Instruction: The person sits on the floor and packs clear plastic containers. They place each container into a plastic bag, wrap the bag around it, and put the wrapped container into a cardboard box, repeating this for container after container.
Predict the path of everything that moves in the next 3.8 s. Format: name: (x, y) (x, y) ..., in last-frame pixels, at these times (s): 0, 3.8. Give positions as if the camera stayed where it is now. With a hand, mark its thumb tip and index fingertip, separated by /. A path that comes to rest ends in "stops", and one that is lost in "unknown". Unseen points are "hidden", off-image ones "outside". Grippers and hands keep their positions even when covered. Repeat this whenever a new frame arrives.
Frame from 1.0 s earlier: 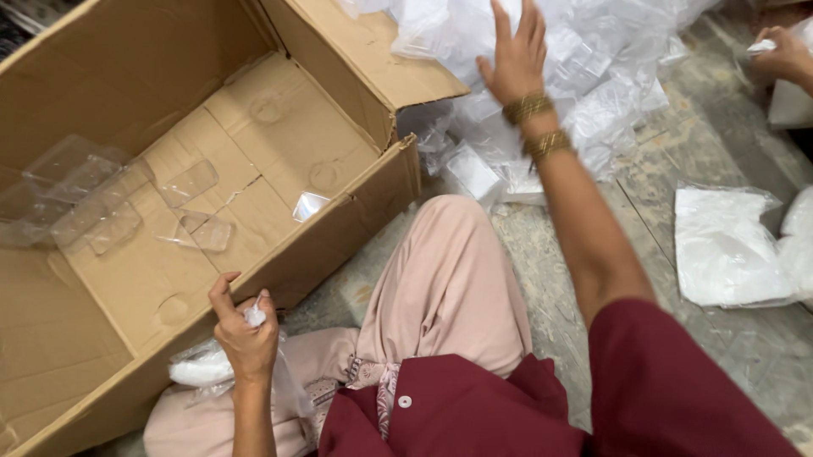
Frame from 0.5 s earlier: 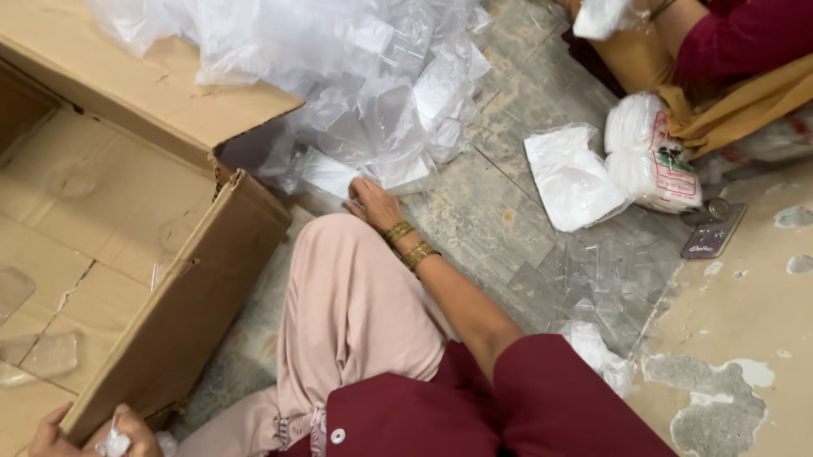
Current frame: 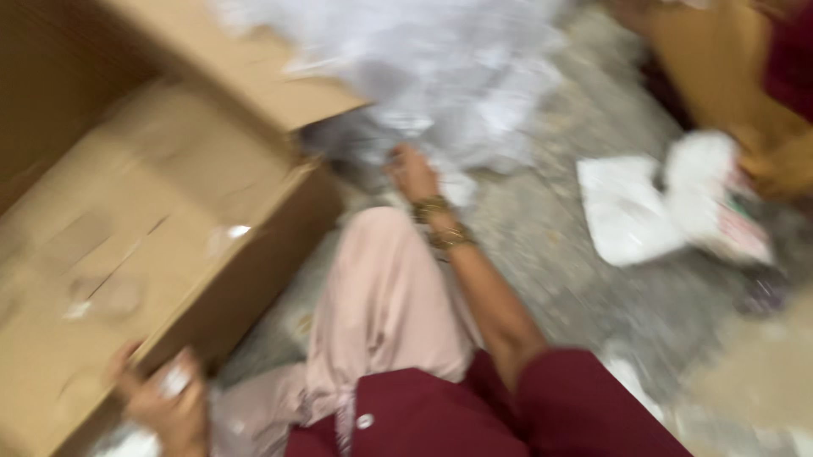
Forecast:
large open cardboard box: (121, 216) (71, 287)
right hand: (378, 163)/(389, 147) (268, 263)/(234, 237)

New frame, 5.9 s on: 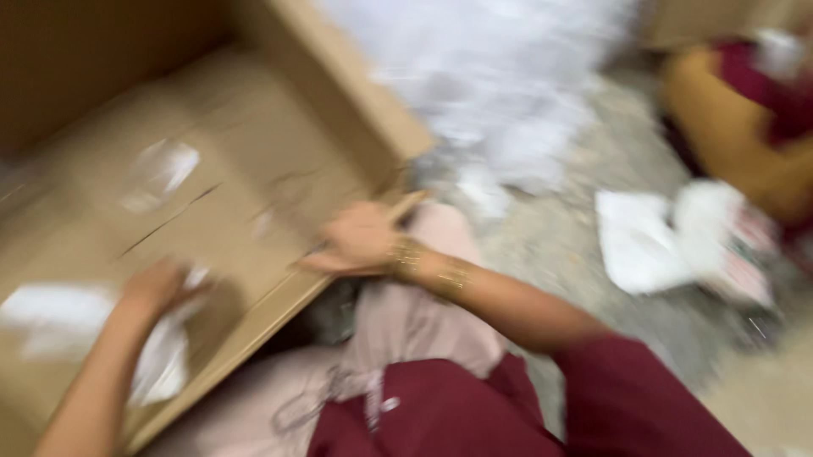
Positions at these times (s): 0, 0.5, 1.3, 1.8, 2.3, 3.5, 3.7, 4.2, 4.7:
large open cardboard box: (165, 203) (214, 173) stops
bunch of thin plastic bags: (102, 330) (117, 328) (148, 302) (143, 305) (263, 342) (319, 393) (320, 397) (331, 407) (329, 409)
clear plastic container: (172, 279) (186, 267) (134, 238) (110, 235) (217, 307) (280, 354) (291, 352) (305, 362) (301, 360)
clear plastic container: (282, 216) (256, 206) (202, 185) (172, 225) (301, 263) (310, 341) (324, 325) (322, 335) (313, 346)
left hand: (219, 286)/(193, 275) (202, 296)/(195, 283) (116, 235)/(119, 252) (79, 260)/(90, 257) (145, 332)/(168, 303) (241, 368)/(203, 327) (262, 363)/(224, 326) (278, 366)/(252, 321) (264, 371)/(242, 324)
right hand: (303, 271)/(325, 246) (259, 240)/(227, 226) (148, 164)/(146, 161) (143, 233)/(145, 221) (336, 301)/(334, 277) (341, 399)/(333, 343) (344, 387)/(319, 291) (347, 403)/(312, 296) (346, 399)/(311, 310)

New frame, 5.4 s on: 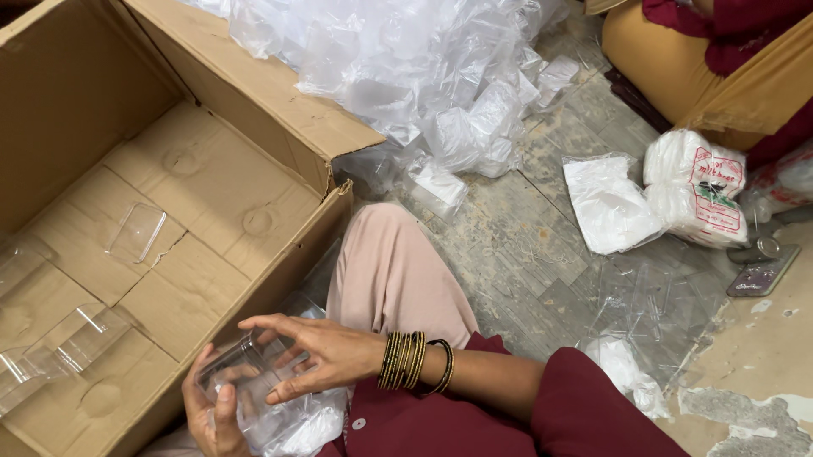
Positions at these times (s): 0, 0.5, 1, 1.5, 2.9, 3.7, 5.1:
clear plastic container: (234, 376) (232, 375) (231, 381) (230, 387) (236, 377) (243, 384) (260, 381)
clear plastic container: (263, 361) (261, 360) (263, 365) (262, 370) (266, 361) (270, 374) (286, 361)
left hand: (228, 387)/(205, 351) (226, 389)/(203, 352) (226, 395)/(202, 356) (225, 401)/(196, 362) (228, 391)/(204, 356) (237, 391)/(222, 353) (256, 378)/(240, 351)
right hand: (277, 404)/(244, 323) (277, 405)/(243, 326) (280, 410)/(242, 330) (283, 415)/(243, 335) (285, 405)/(250, 329) (288, 419)/(248, 342) (295, 404)/(260, 331)

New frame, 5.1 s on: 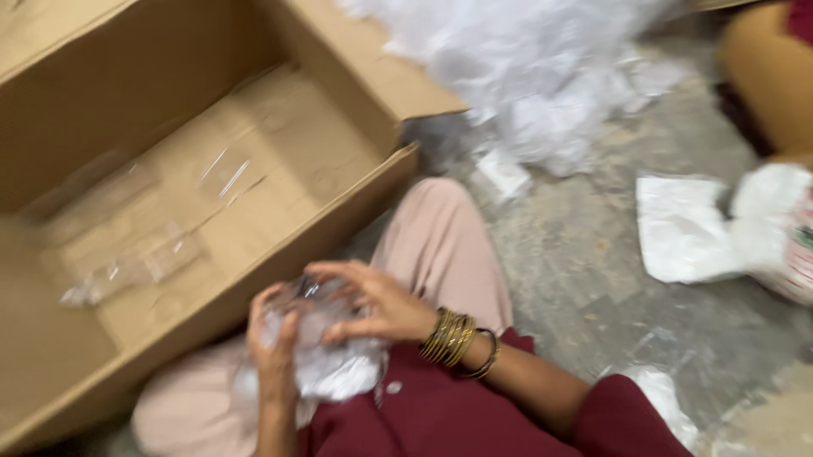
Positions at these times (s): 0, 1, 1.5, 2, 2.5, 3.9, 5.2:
bunch of thin plastic bags: (328, 366) (340, 366) (343, 368) (343, 367) (324, 364) (169, 381) (281, 370)
clear plastic container: (299, 317) (317, 315) (318, 317) (323, 314) (362, 260) (349, 286) (349, 286)
clear plastic container: (324, 305) (336, 304) (335, 304) (337, 305) (366, 255) (352, 281) (352, 281)
clear plastic container: (99, 282) (99, 282) (99, 282) (99, 282) (99, 282) (86, 279) (351, 271)
left hand: (297, 313)/(285, 286) (286, 300)/(306, 286) (287, 301)/(309, 286) (287, 302)/(311, 283) (300, 310)/(306, 303) (207, 325)/(167, 315) (341, 320)/(321, 310)
right hand: (329, 343)/(310, 270) (339, 347)/(319, 275) (339, 348)/(321, 277) (342, 352)/(323, 274) (366, 283)/(363, 231) (115, 288)/(80, 268) (387, 264)/(383, 252)

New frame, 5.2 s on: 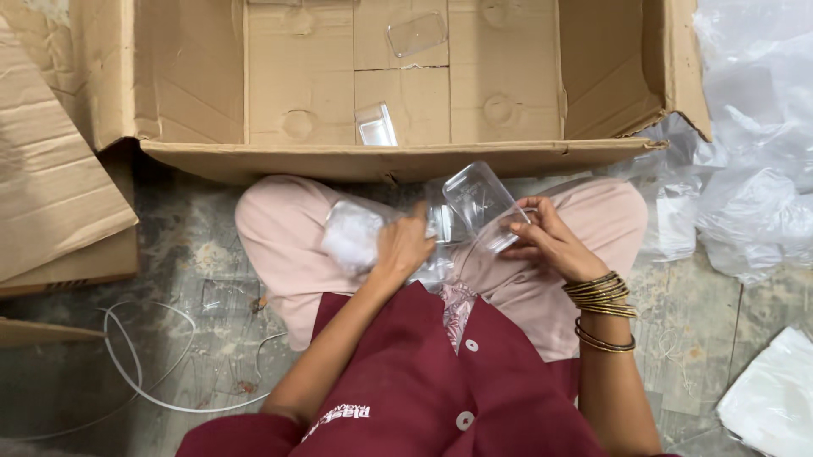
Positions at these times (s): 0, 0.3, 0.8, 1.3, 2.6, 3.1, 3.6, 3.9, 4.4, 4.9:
bunch of thin plastic bags: (358, 237) (375, 233) (295, 45) (298, 96) (347, 255) (391, 219) (397, 226) (394, 231) (431, 241) (497, 205)
clear plastic container: (447, 222) (447, 222) (447, 222) (447, 222) (459, 204) (468, 183) (517, 186) (509, 176) (550, 202) (550, 202)
clear plastic container: (452, 218) (452, 218) (452, 218) (452, 218) (467, 199) (475, 180) (524, 184) (514, 175) (550, 195) (550, 195)
clear plastic container: (485, 206) (480, 207) (477, 202) (477, 204) (512, 190) (500, 180) (558, 186) (528, 173) (553, 180) (553, 180)
clear plastic container: (376, 127) (376, 127) (376, 127) (380, 131) (418, 218) hidden hidden hidden hidden hidden
left hand: (431, 235)/(420, 214) (447, 217)/(442, 199) (396, 104)/(372, 81) (403, 132)/(366, 131) (416, 207)/(414, 199) (464, 226)/(462, 203) (462, 226)/(450, 206) (445, 227)/(444, 206) (422, 176)/(428, 182) (484, 171)/(486, 180)
right hand: (521, 224)/(519, 209) (511, 225)/(516, 215) (506, 212)/(527, 185) (513, 177)/(597, 134) (520, 222)/(531, 188) (507, 207)/(525, 181) (537, 207)/(604, 151) (494, 195)/(527, 131) (478, 239)/(521, 186) (513, 214)/(497, 217)

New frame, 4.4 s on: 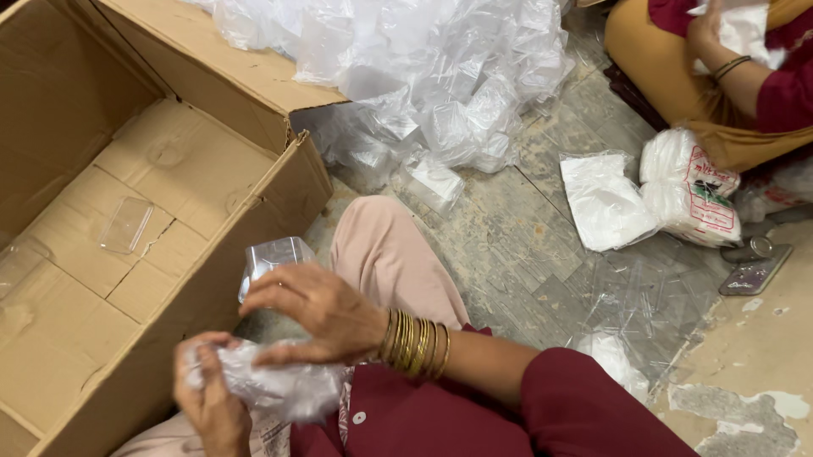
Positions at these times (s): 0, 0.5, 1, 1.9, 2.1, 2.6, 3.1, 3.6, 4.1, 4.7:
bunch of thin plastic bags: (273, 378) (281, 309) (304, 362) (301, 386) (309, 374) (317, 365) (316, 370) (318, 367) (323, 361) (290, 364)
left hand: (207, 348)/(224, 342) (239, 302)/(254, 302) (256, 320)/(268, 297) (254, 337)/(257, 322) (260, 317)/(266, 311) (262, 313)/(277, 306) (279, 317)/(285, 312) (277, 317)/(280, 303) (290, 311)/(292, 300) (209, 354)/(217, 334)
right hand: (253, 370)/(246, 303) (295, 304)/(295, 313) (282, 308)/(291, 299) (288, 333)/(299, 315) (305, 309)/(315, 304) (300, 310)/(302, 305) (301, 313)/(311, 316) (313, 300)/(322, 302) (317, 299)/(320, 298) (306, 278)/(309, 289)

